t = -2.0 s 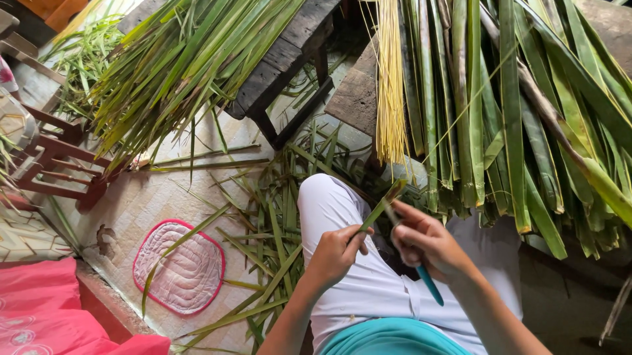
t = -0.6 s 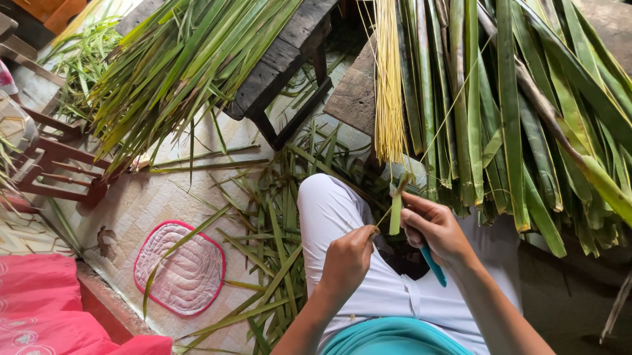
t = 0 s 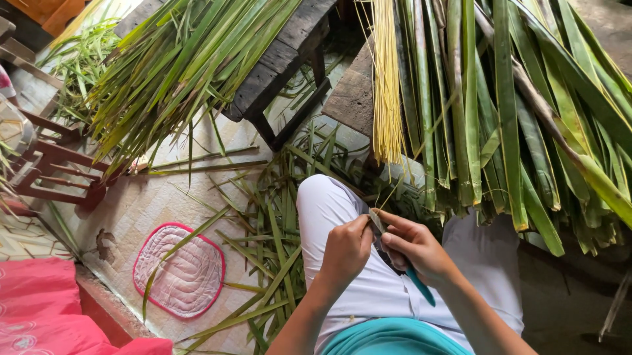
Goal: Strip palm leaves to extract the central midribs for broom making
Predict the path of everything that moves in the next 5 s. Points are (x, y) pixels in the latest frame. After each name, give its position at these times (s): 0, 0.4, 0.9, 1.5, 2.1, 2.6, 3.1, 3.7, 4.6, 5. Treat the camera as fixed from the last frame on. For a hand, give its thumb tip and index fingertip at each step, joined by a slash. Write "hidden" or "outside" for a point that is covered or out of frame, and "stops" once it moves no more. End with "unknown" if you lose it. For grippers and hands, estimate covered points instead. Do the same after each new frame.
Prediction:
small knife with teal handle: (402, 260) (432, 236) (432, 251) (433, 247) (436, 254) (445, 241) (439, 253) (448, 248) (409, 280) (427, 263)
thin palm leaf midrib: (419, 150) (442, 146) (434, 156) (438, 147) (434, 149) (439, 162) (438, 164) (450, 165) (449, 143) (441, 156)
left hand: (370, 226)/(375, 232) (371, 244)/(377, 244) (369, 248)/(375, 261) (363, 247)/(366, 239) (369, 245)/(370, 264) (359, 251)/(358, 272) (355, 247)/(353, 253) (353, 248)/(351, 254) (366, 239)/(363, 249) (364, 242)/(364, 262)
right hand: (386, 236)/(379, 210) (425, 205)/(415, 179) (415, 213)/(401, 190) (420, 214)/(407, 184) (419, 215)/(401, 188) (434, 206)/(421, 178) (421, 215)/(405, 189) (435, 208)/(420, 178) (391, 250)/(377, 222) (411, 230)/(397, 201)

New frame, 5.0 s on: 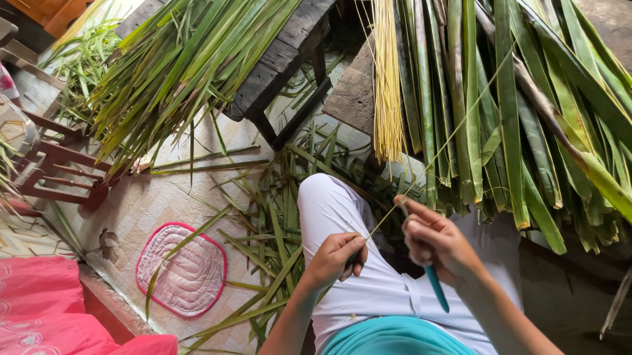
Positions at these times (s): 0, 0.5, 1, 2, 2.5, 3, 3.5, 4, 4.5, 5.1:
small knife with teal handle: (426, 260) (436, 252) (405, 274) (427, 253) (397, 275) (397, 270) (404, 268) (423, 246) (433, 240) (427, 245)
thin palm leaf midrib: (438, 153) (433, 163) (431, 162) (461, 140) (460, 136) (472, 135) (444, 131) (432, 145) (435, 151) (438, 147)
left hand: (363, 240)/(362, 260) (352, 249)/(351, 267) (353, 246)/(351, 264) (358, 247)/(368, 250) (360, 240)/(367, 229) (365, 239)/(372, 229) (368, 231)/(372, 219) (366, 242)/(371, 223) (362, 241)/(371, 220) (372, 236)/(375, 224)
right hand: (409, 227)/(395, 198) (420, 216)/(405, 187) (390, 248)/(378, 221) (415, 222)/(404, 193) (379, 249)/(368, 213) (383, 244)/(373, 211) (389, 239)/(381, 209) (409, 215)/(401, 186) (420, 203)/(412, 173) (413, 212)/(400, 185)

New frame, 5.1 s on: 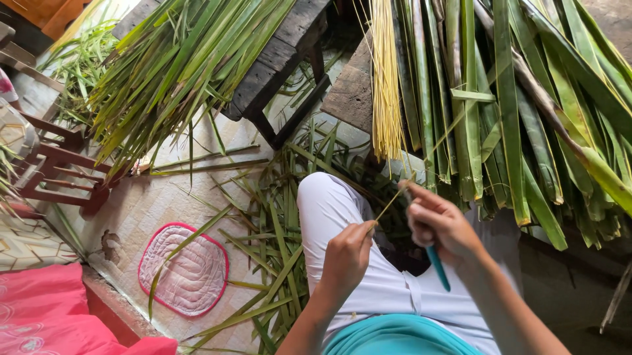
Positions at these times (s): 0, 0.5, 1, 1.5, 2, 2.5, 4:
small knife with teal handle: (428, 243) (421, 256) (431, 250) (410, 266) (405, 267) (404, 272) (418, 264)
thin palm leaf midrib: (437, 144) (428, 139) (436, 146) (453, 141) (455, 143) (453, 141) (435, 145)
left hand: (372, 234)/(375, 223) (371, 232)/(377, 250) (366, 243)/(377, 235) (359, 238)/(366, 217) (354, 238)/(360, 217) (361, 239)/(365, 227) (361, 241)/(370, 235)
right hand: (413, 210)/(400, 183) (403, 222)/(392, 196) (412, 215)/(398, 188) (392, 240)/(377, 216) (388, 242)/(373, 216) (386, 246)/(373, 220) (399, 235)/(384, 206)

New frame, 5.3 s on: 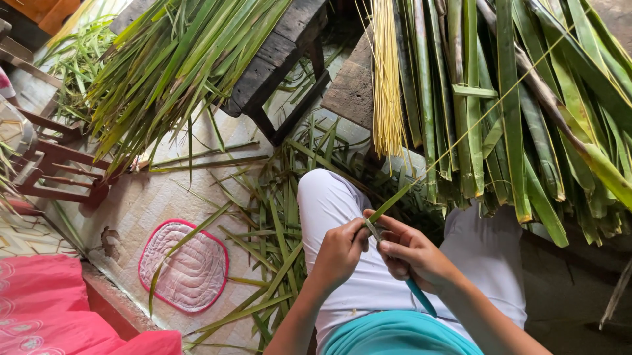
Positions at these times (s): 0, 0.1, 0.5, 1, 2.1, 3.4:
small knife with teal handle: (402, 270) (400, 271) (398, 271) (408, 261) (418, 246) (434, 244)
thin palm leaf midrib: (466, 133) (464, 138) (473, 142) (453, 125) (439, 131) (457, 134)
left hand: (366, 232)/(369, 235) (365, 235)/(367, 235) (370, 226)/(369, 228) (376, 230)/(376, 223) (373, 224)/(377, 230) (365, 237)/(372, 233)
right hand: (383, 247)/(368, 212) (381, 246)/(368, 212) (383, 239)/(372, 209) (391, 235)/(385, 207) (403, 214)/(394, 190) (417, 210)/(401, 183)

